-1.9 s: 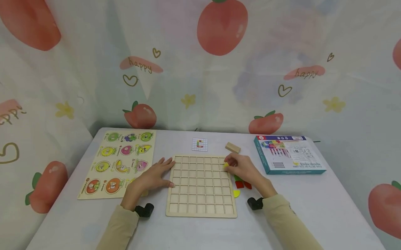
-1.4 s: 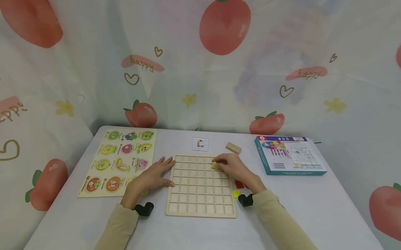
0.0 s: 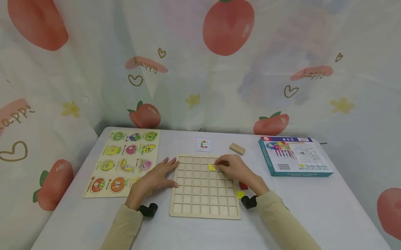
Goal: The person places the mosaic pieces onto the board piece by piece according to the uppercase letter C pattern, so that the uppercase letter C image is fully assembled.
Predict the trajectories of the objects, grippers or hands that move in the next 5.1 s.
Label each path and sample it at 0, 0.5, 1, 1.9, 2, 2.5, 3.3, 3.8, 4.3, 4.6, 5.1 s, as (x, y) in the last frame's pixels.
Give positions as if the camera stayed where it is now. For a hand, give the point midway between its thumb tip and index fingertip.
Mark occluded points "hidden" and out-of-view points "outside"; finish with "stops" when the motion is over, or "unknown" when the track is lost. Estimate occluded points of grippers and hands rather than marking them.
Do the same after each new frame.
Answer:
red square tile: (243, 186) (243, 186) (243, 186) (243, 185) (243, 185) (242, 184) (224, 170) (213, 164) (206, 164) stops
right hand: (223, 166) (239, 170) (252, 173) (249, 185) (249, 185) (246, 184) (230, 168) (220, 164) (213, 165) (212, 166) (219, 164)

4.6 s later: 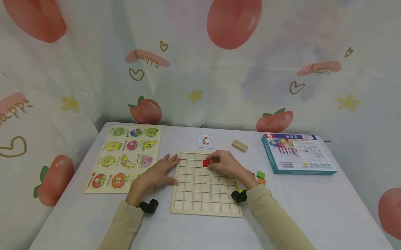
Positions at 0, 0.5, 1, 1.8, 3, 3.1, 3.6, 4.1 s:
right hand: (214, 163) (221, 162) (237, 164) (250, 175) (249, 192) (248, 191) (248, 191) (243, 186)

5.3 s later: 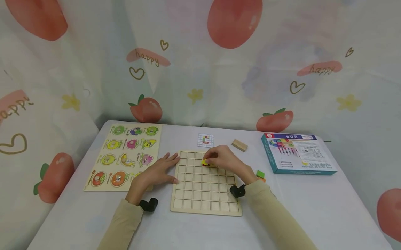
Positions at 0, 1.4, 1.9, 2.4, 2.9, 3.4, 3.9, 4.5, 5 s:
green square tile: (242, 174) (242, 174) (242, 174) (242, 174) (242, 174) (243, 173) (239, 169) (224, 170) (212, 167)
right hand: (212, 160) (209, 161) (226, 164) (244, 164) (249, 171) (248, 173) (245, 166) (232, 169) (220, 167)

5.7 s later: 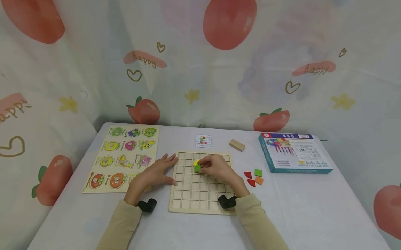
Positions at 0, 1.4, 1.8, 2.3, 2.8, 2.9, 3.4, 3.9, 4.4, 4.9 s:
green square tile: (258, 172) (258, 172) (258, 172) (258, 172) (258, 172) (258, 172) (255, 172) (242, 172) (225, 172) (214, 172)
right hand: (205, 168) (220, 170) (236, 169) (260, 168) (263, 172) (262, 172) (260, 170) (248, 170) (233, 171) (222, 172)

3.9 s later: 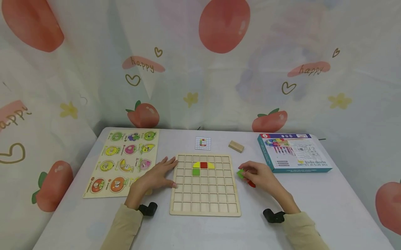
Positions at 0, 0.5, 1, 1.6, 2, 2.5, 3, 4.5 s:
green square tile: (241, 173) (225, 173) (214, 173) (201, 178) (196, 179) stops
right hand: (247, 171) (233, 172) (222, 173) (209, 177) (204, 179) (205, 179) (216, 179) (258, 177)

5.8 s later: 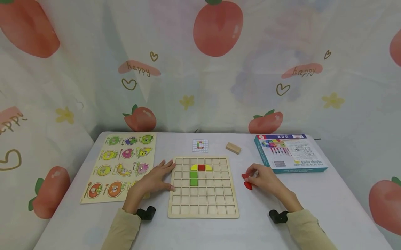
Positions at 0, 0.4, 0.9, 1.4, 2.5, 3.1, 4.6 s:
red quarter-circle tile: (245, 176) (244, 176) (234, 176) (218, 179) (195, 189) stops
right hand: (252, 177) (251, 176) (240, 176) (224, 180) (202, 187) (202, 189) (251, 182)

